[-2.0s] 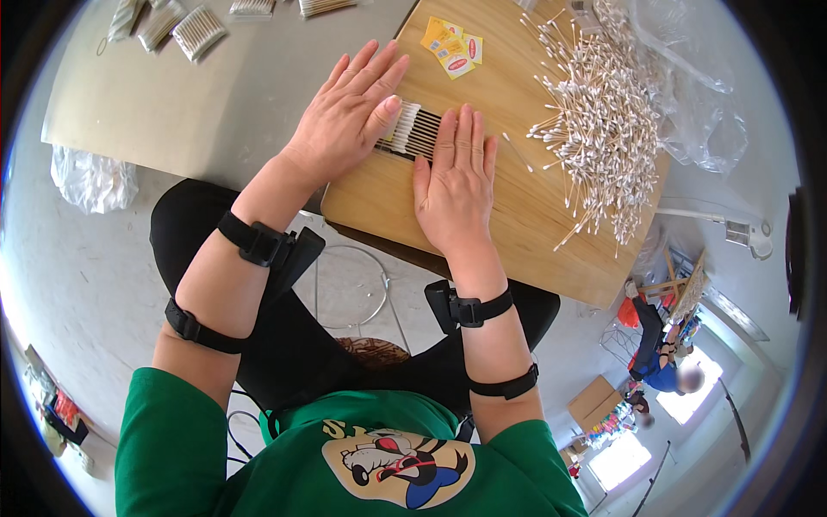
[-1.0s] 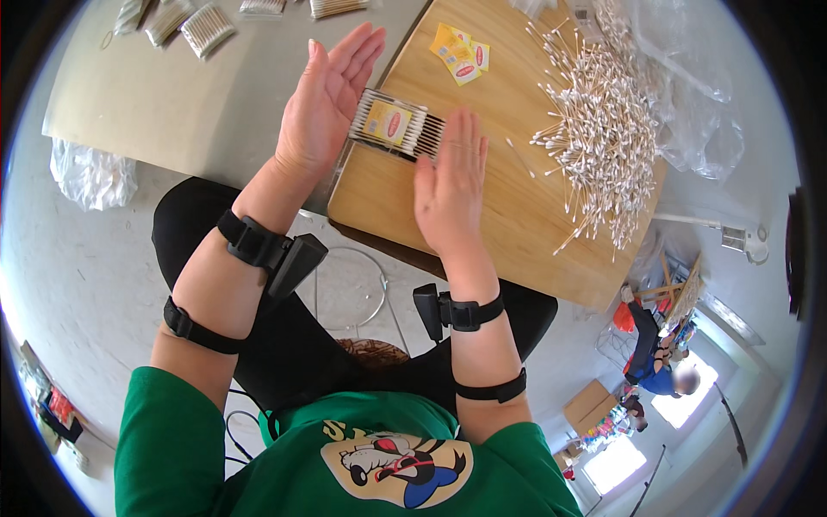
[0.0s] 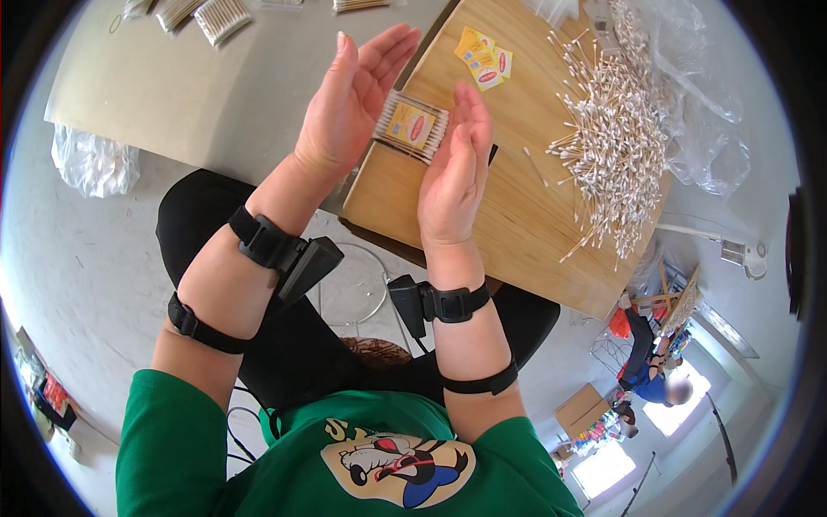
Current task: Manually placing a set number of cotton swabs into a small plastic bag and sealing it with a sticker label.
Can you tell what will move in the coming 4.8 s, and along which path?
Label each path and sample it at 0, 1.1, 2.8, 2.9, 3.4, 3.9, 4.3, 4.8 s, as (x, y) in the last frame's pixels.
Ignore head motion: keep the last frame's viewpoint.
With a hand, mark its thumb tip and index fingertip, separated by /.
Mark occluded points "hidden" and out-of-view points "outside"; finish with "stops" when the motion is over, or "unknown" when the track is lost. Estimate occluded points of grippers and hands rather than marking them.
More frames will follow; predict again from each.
left hand: (339, 30)/(410, 29) (436, 86)/(452, 80) (431, 79)/(450, 82) (431, 80)/(450, 83) (425, 76)/(448, 83) (345, 33)/(415, 31) (350, 37)/(417, 35) (393, 62)/(435, 47)
right hand: (467, 129)/(466, 85) (436, 163)/(457, 135) unknown

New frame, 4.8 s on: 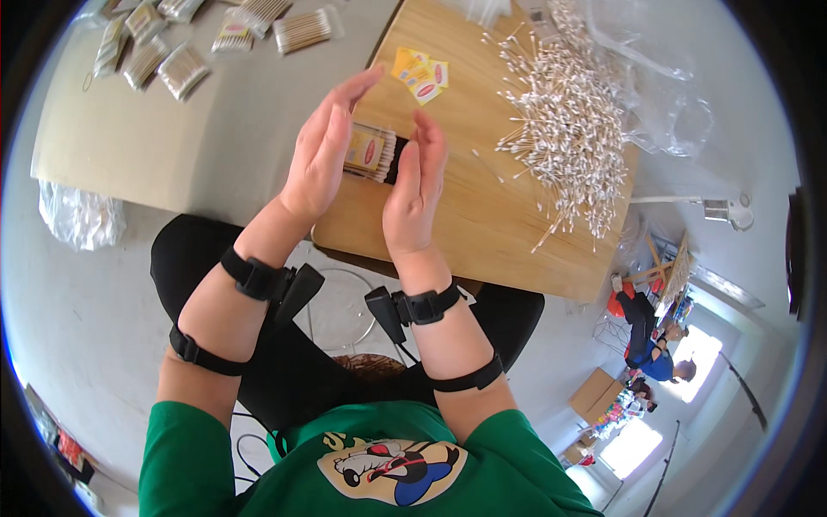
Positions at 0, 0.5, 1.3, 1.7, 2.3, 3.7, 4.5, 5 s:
single cotton swab: (487, 165) (481, 162) (482, 246) stops
single cotton swab: hidden hidden (527, 232) (487, 196) (452, 196) hidden hidden hidden
left hand: (330, 97)/(372, 73) (364, 110)/(386, 92) (437, 188)/(442, 150) (446, 180)/(442, 143) (435, 175)/(433, 142) (431, 172)/(433, 140) (433, 174)/(434, 145) (433, 176)/(434, 148)
right hand: (409, 147)/(418, 117) (482, 178)/(493, 175) (516, 217)/(530, 220) (490, 208)/(496, 210) (464, 199)/(468, 199) (465, 191)/(469, 187) (470, 191)/(474, 187) (494, 180)/(500, 182)

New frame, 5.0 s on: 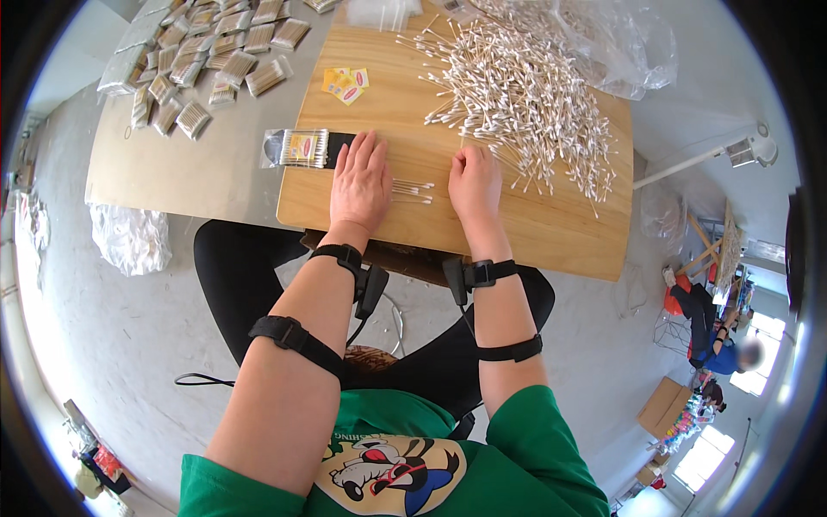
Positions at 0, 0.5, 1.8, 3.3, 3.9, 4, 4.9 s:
right hand: (453, 159)/(459, 160) (437, 169)/(435, 163) (489, 160)/(492, 159) (452, 177)/(457, 177) (450, 228)/(452, 228) (436, 270)/(436, 269) (507, 175)/(514, 178)

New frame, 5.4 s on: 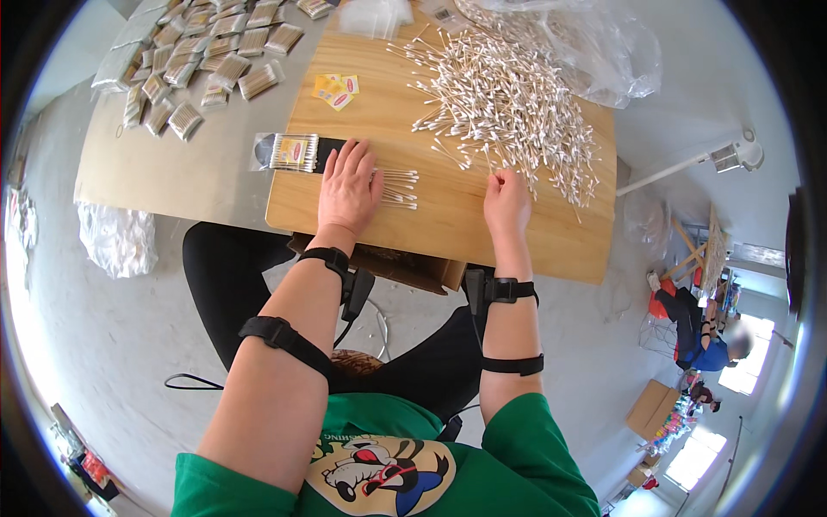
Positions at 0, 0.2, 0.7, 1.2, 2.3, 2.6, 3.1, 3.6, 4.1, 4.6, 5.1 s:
single cotton swab: (490, 163) (478, 162) (412, 156) (398, 146) (400, 150) hidden hidden hidden hidden hidden hidden
right hand: (490, 177)/(495, 179) (490, 163)/(493, 165) (427, 145)/(432, 145) (417, 147)/(421, 144) (427, 155)/(428, 153) (439, 167)/(441, 161) (422, 171)/(424, 167) (437, 141)/(424, 133) (445, 155)/(422, 145) (428, 160)/(414, 147) (467, 175)/(448, 157)

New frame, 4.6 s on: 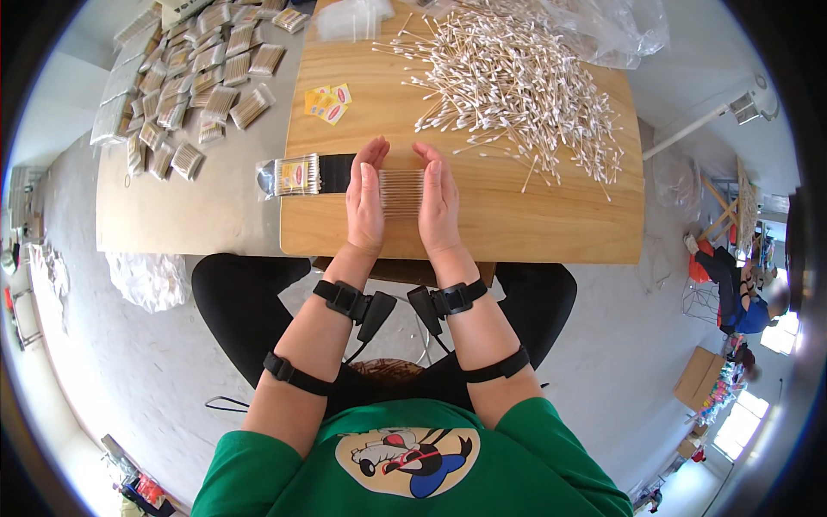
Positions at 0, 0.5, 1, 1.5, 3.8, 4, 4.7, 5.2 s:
left hand: (361, 162)/(377, 139) (402, 183)/(393, 148) (401, 193)/(395, 157) (403, 192)/(398, 158) (407, 192)/(402, 159) unknown
right hand: (434, 162)/(418, 149) (480, 169)/(457, 152) (437, 215)/(435, 212) (425, 213)/(429, 213) (432, 202)/(435, 202) (426, 202)/(430, 201) (439, 223)/(442, 223) (431, 210)/(434, 207)

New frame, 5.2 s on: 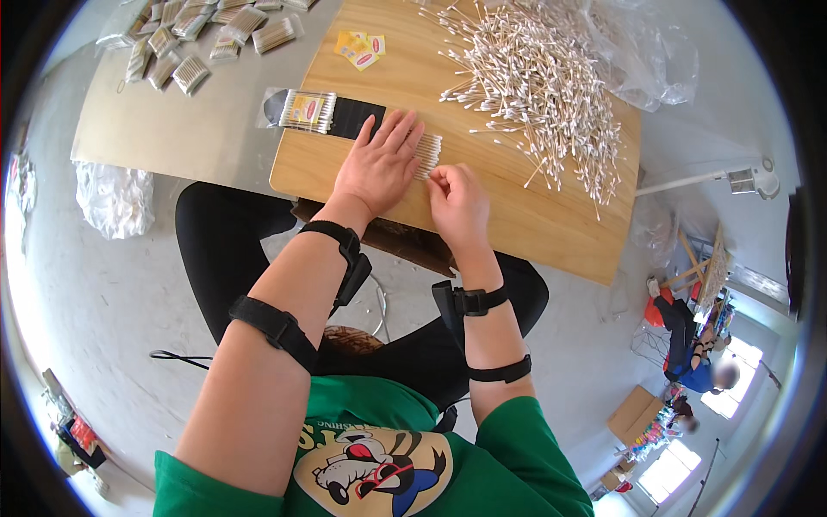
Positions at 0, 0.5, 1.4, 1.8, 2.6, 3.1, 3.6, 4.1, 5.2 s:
right hand: (432, 182)/(436, 180) (430, 174)/(433, 174) (440, 173)/(445, 174) (422, 236)/(423, 233) (449, 218)/(446, 211) (439, 182)/(432, 180) (445, 178)/(438, 175) (445, 177)/(437, 172) (448, 173)/(440, 159)

